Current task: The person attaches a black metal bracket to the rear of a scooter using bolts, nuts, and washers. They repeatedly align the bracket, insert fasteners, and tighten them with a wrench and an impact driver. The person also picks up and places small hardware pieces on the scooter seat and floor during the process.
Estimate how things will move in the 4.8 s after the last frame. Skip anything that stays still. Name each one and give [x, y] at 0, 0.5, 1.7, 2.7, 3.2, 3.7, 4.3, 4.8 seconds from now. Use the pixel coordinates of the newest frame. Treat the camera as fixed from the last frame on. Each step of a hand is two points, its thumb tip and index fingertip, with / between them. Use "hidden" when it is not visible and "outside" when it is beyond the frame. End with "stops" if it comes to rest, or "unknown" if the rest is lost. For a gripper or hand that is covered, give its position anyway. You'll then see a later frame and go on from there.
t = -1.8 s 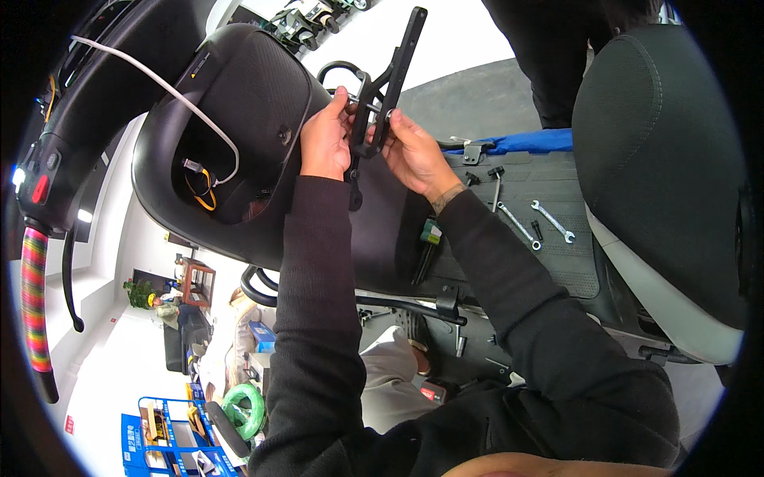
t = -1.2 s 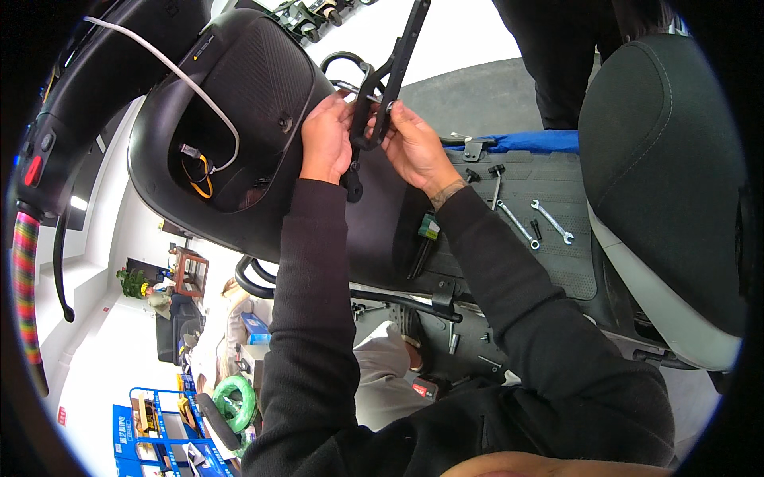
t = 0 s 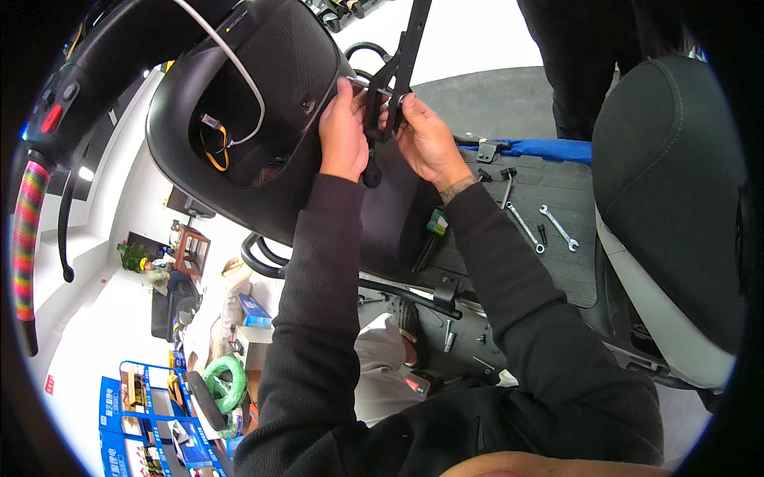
black metal bracket: [393, 80] [404, 80] [380, 83] [349, 80] [371, 165] [372, 146] [375, 123] [373, 133]
long silver bolt: [380, 89] [390, 92] [353, 99] [332, 101] hidden hidden hidden hidden
left hand: [355, 89]/[369, 88] [365, 77]/[379, 88] [338, 100]/[354, 91] [336, 143]/[335, 120] [414, 325]/[417, 306] [384, 333]/[388, 311] [385, 343]/[389, 319] [390, 342]/[394, 318]
right hand: [408, 95]/[387, 99] [419, 94]/[394, 97] [394, 96]/[375, 107] [366, 94]/[351, 105] [373, 88]/[366, 93] [405, 71]/[388, 84] [400, 84]/[379, 90] [388, 75]/[389, 65]

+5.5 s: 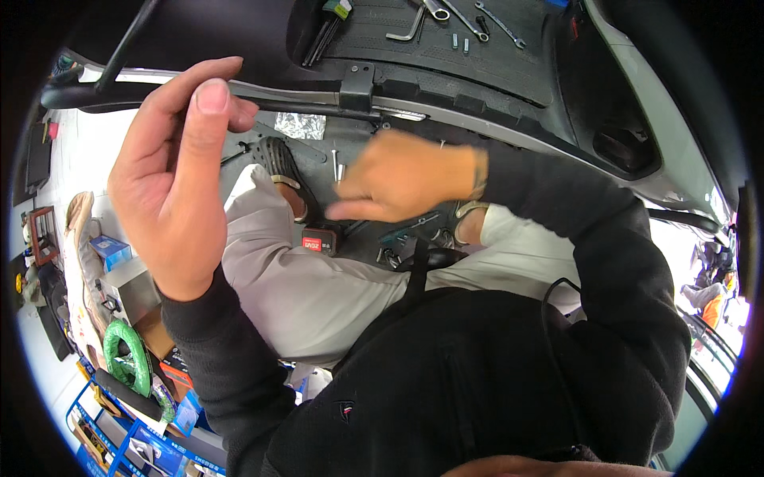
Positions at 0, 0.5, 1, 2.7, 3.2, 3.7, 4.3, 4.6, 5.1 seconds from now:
black and red impact driver: [318, 243] [318, 243] [318, 243] [329, 248] [291, 223] [280, 240] stops
left hand: [212, 90]/[229, 65] [151, 189]/[169, 151] [180, 141]/[190, 116] [329, 270]/[331, 277] [277, 250]/[282, 251] [274, 333]/[279, 336] [319, 341]/[295, 342] [313, 326]/[293, 318] [299, 336]/[291, 326]
right hand: [351, 205]/[373, 187] [396, 196]/[397, 190] [392, 192]/[393, 182] [570, 172]/[574, 166] [568, 155]/[571, 156] [574, 157]/[582, 161] [566, 148]/[571, 149] [562, 143]/[567, 143] [568, 146]/[576, 149]

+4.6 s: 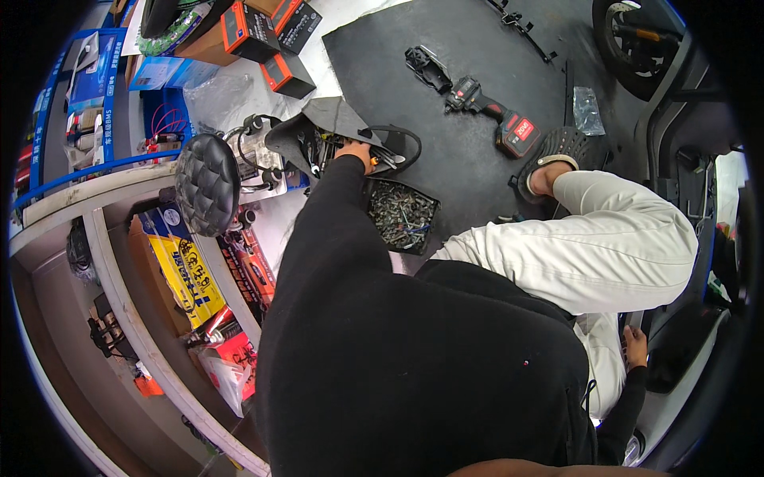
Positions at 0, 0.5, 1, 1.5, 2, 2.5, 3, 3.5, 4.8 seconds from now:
black and red impact driver: [491, 112] [491, 112] [491, 112] [491, 112] hidden hidden hidden hidden [592, 286]
left hand: [372, 170]/[366, 143] [356, 159]/[359, 145] [309, 142]/[292, 147] [450, 144]/[445, 136] [491, 70]/[487, 81] [609, 196]/[599, 192] [579, 216]/[568, 207] unknown
right hand: [627, 327]/[624, 331] [626, 332]/[623, 339] [632, 325]/[629, 331] [627, 334]/[626, 338] [590, 347]/[597, 341] [531, 395]/[527, 394] [454, 325]/[447, 325] [634, 422]/[636, 410] [578, 294]/[601, 281]

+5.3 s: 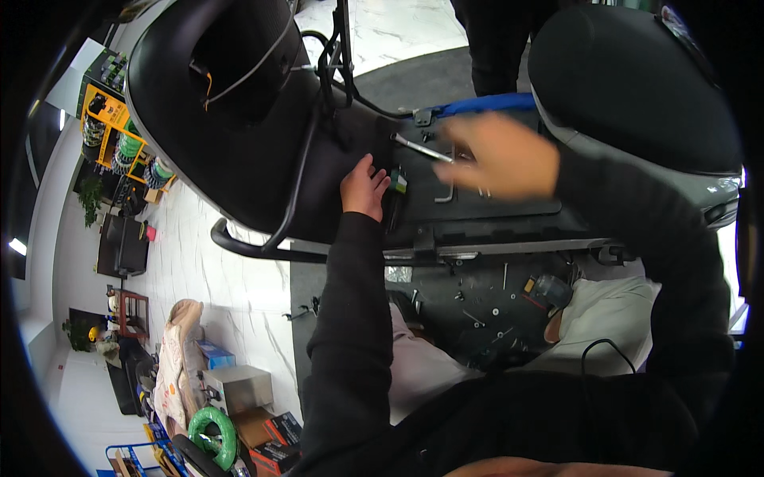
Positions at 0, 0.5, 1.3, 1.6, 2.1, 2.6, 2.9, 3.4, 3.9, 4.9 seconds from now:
black metal bracket: [338, 62] [336, 48] [327, 43] [325, 42] [325, 44] [326, 45] [329, 43] [348, 59] [385, 125] hidden
long silver bolt: [315, 68] [317, 72] [298, 67] [296, 66] [295, 67] [295, 68] [299, 66] [308, 60] hidden hidden
left hand: [367, 157]/[367, 158] [358, 145]/[365, 146] [344, 135]/[356, 136] [344, 135]/[355, 137] [344, 134]/[356, 136] [344, 135]/[354, 136] [344, 135]/[354, 136] [344, 137]/[348, 138] [379, 143]/[392, 145] [490, 320]/[493, 314]
right hand: [450, 181]/[453, 151] [332, 58]/[359, 66] [311, 52]/[349, 54] [311, 53]/[347, 54] [311, 55]/[344, 50] [311, 54]/[349, 58] [312, 54]/[348, 58] [344, 42]/[352, 44] [467, 154]/[441, 147] [523, 295]/[524, 289]

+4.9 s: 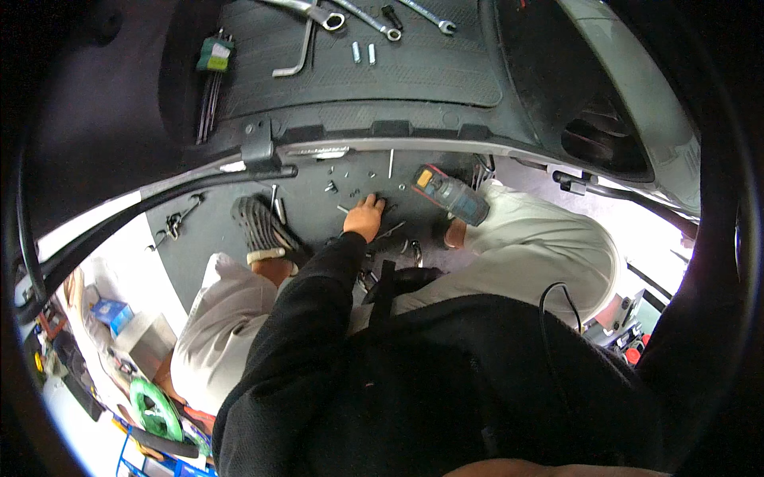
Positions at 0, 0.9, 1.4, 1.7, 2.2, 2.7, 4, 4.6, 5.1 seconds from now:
left hand: [375, 212]/[379, 204] [253, 25]/[271, 20] unknown

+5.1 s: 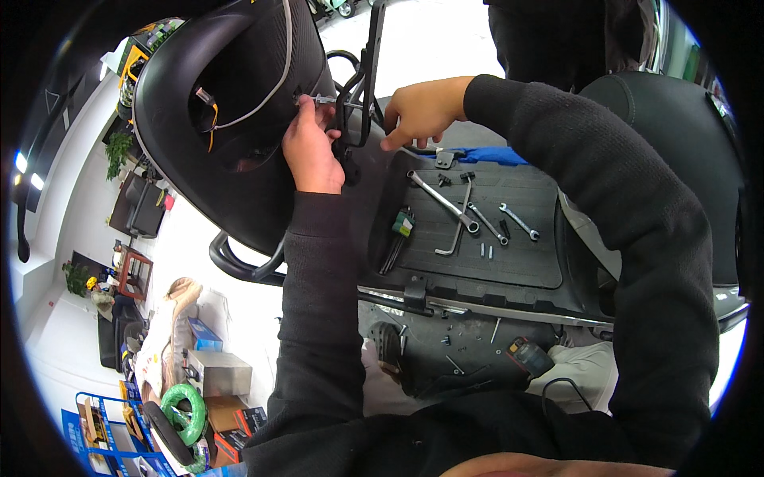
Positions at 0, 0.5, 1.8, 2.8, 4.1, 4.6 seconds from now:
bent black metal bar: hidden hidden [475, 371] [475, 371] [474, 368] [418, 350]
left hand: [305, 99]/[321, 99] [345, 171]/[348, 157] [450, 358]/[445, 356] [469, 366]/[468, 358] [465, 372]/[465, 368] [417, 362]/[409, 356]
right hand: [384, 146]/[398, 136] [398, 156]/[420, 148] [570, 385]/[575, 355] [572, 369]/[573, 340] [559, 354]/[568, 329] [557, 361]/[560, 334]

